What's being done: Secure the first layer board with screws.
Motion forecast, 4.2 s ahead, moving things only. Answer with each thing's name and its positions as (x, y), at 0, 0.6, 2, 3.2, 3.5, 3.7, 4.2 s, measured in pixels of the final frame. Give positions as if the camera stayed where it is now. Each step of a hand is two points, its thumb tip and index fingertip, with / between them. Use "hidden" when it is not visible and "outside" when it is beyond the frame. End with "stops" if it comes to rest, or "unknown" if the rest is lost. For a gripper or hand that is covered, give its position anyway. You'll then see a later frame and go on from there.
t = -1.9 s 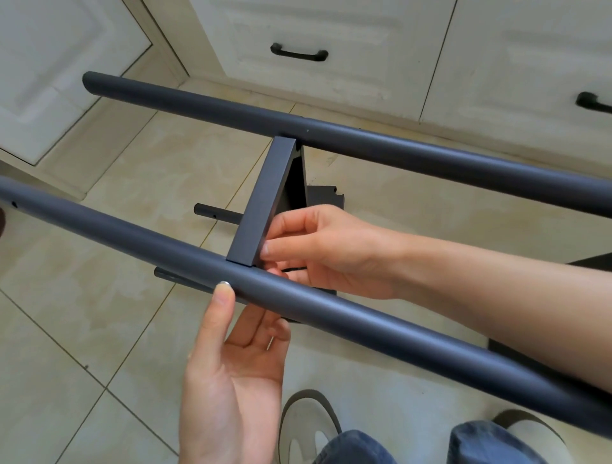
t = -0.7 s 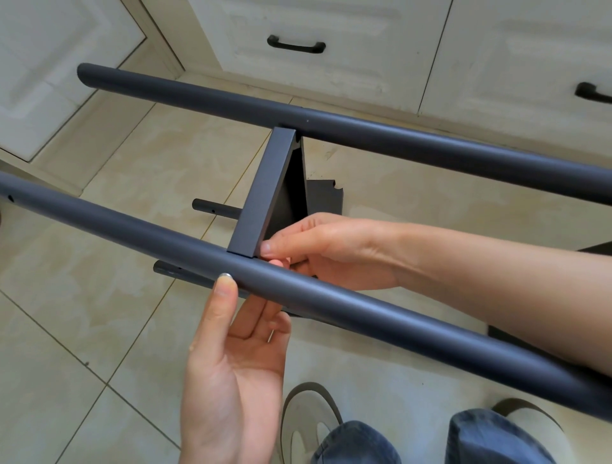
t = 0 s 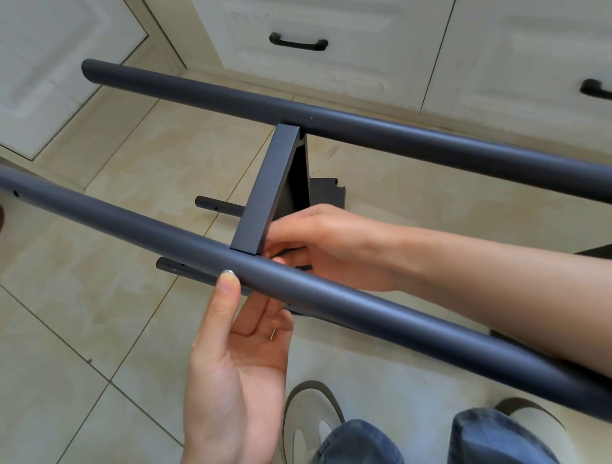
right hand: (257, 245)/(252, 259) (258, 253)/(271, 267) (258, 250)/(262, 264) (262, 250)/(269, 258) (260, 250)/(267, 258) (257, 248)/(272, 267) (261, 248)/(268, 255)

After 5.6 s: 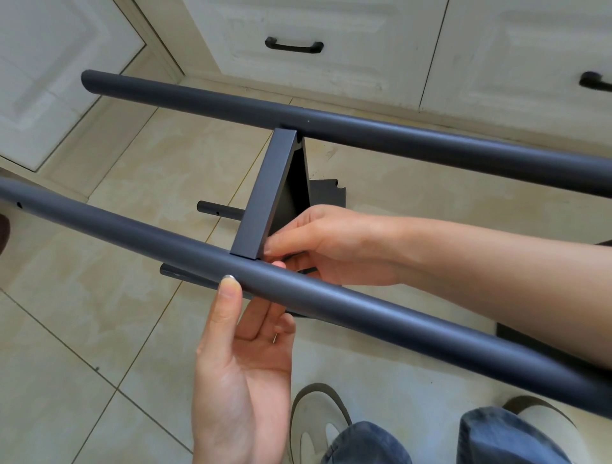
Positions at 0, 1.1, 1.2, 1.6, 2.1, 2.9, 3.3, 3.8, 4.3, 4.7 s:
black metal shelf rack: (284, 208) (286, 221) (286, 221) (297, 205) outside outside (532, 9) (502, 63) (521, 62) (465, 91)
left hand: (230, 278)/(261, 259) (244, 290)/(252, 258) (254, 286)/(253, 252) (300, 274)/(240, 219) unknown
right hand: (258, 254)/(262, 272) (382, 119)/(382, 131) (379, 118)/(391, 151) (405, 102)/(423, 140) outside outside (595, 280)/outside (591, 306)/(574, 286) outside (589, 94)/(545, 122)

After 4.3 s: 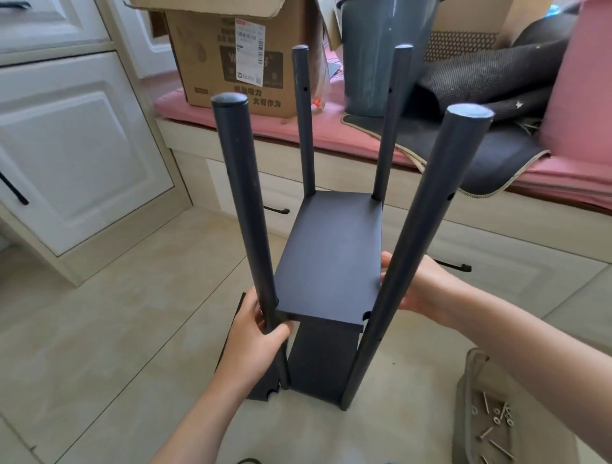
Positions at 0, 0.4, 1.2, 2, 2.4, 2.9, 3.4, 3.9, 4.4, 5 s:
black metal shelf rack: (333, 256) (330, 259) (337, 259) (332, 276) (334, 281) (330, 277) (322, 281) (324, 270) (324, 259) (322, 258)
left hand: (292, 320)/(285, 289) (285, 339)/(271, 325) (261, 234)/(269, 233) (321, 221)/(310, 196) (320, 227)/(299, 204) (310, 239)/(291, 220) (255, 329)/(272, 319) (303, 351)/(266, 290) (343, 340)/(335, 340) (350, 306)/(368, 313)
right hand: (377, 263)/(365, 271) (362, 267)/(360, 274) (370, 210)/(382, 211) (364, 220)/(375, 195) (363, 223)/(369, 197) (364, 247)/(361, 240) (406, 356)/(367, 324) (368, 319)/(364, 308) (361, 308)/(357, 306) (371, 317)/(364, 303)

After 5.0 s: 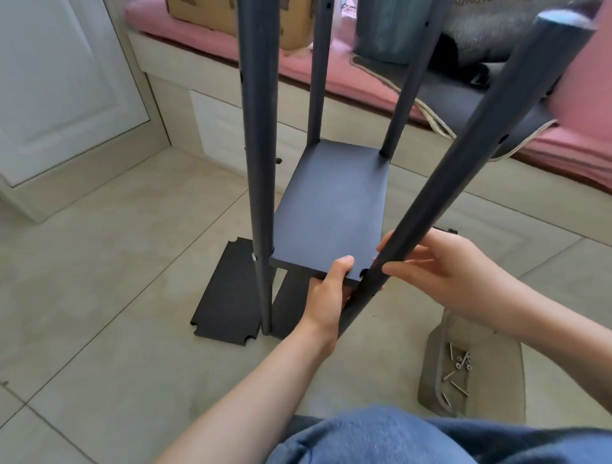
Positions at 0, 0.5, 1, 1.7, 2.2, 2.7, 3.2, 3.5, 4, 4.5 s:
black metal shelf rack: (333, 206) (331, 207) (336, 202) (351, 206) (360, 205) stops
silver screw: hidden hidden hidden hidden hidden hidden hidden (411, 330) (429, 271) (422, 283)
left hand: (356, 258)/(368, 266) (352, 262)/(364, 265) (355, 259)/(366, 260) (375, 257)/(387, 260) (396, 247)/(399, 254) (393, 247)/(388, 245) (394, 246)/(385, 242) (390, 247)/(395, 253) (391, 247)/(383, 242) (396, 252)/(382, 239)
right hand: (384, 267)/(379, 252) (380, 265)/(379, 253) (385, 257)/(386, 243) (408, 252)/(408, 234) (460, 352)/(455, 350) (450, 375)/(447, 376) (411, 353)/(408, 357) (414, 336)/(406, 341) (428, 276)/(426, 282) (419, 289)/(425, 297)

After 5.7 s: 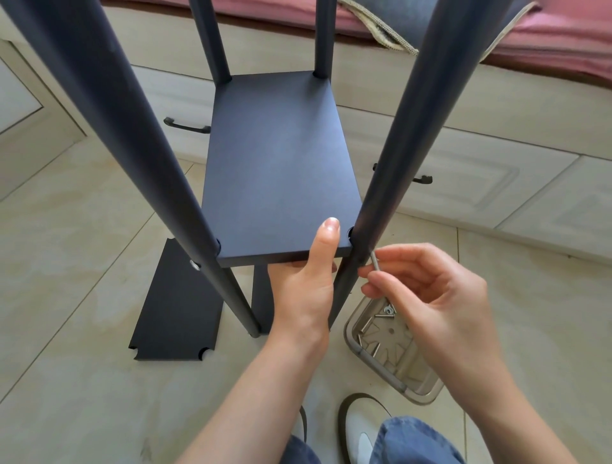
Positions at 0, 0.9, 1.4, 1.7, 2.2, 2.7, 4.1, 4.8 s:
left hand: (337, 223)/(320, 207) (332, 220)/(325, 214) (330, 220)/(322, 212) (330, 219)/(323, 212) (329, 218)/(324, 213) (335, 217)/(325, 214) (324, 217)/(326, 220) (315, 206)/(331, 223)
right hand: (374, 274)/(375, 258) (379, 268)/(377, 259) (378, 266)/(382, 260) (379, 269)/(384, 258) (374, 267)/(379, 263) (374, 270)/(379, 255) (372, 267)/(379, 257) (385, 256)/(373, 258)

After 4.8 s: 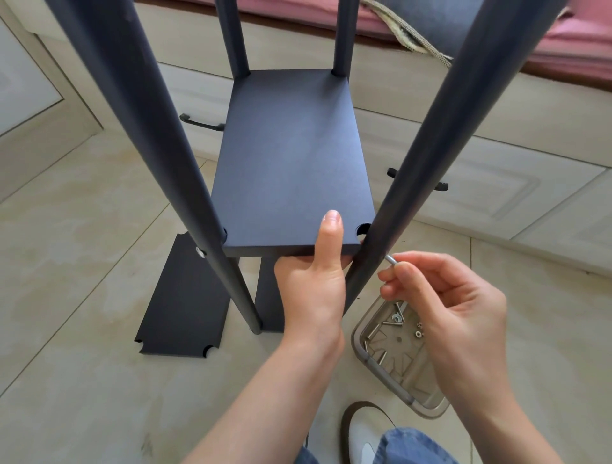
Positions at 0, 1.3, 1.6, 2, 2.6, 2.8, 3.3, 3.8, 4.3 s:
black metal shelf rack: (293, 158) (292, 160) (291, 160) (293, 160) (299, 165) stops
left hand: (332, 209)/(347, 228) (339, 210)/(350, 224) (341, 217)/(346, 224) (344, 222)/(331, 207) (344, 233)/(335, 216) (345, 236)/(338, 221) (351, 229)/(335, 208) (357, 229)/(341, 214) (355, 230)/(341, 210)
right hand: (403, 264)/(390, 265) (387, 264)/(391, 258) (383, 265)/(385, 262) (381, 264)/(385, 262) (383, 271)/(388, 269) (383, 271)/(387, 274) (380, 268)/(383, 267) (380, 268)/(385, 268) (385, 270)/(392, 266)

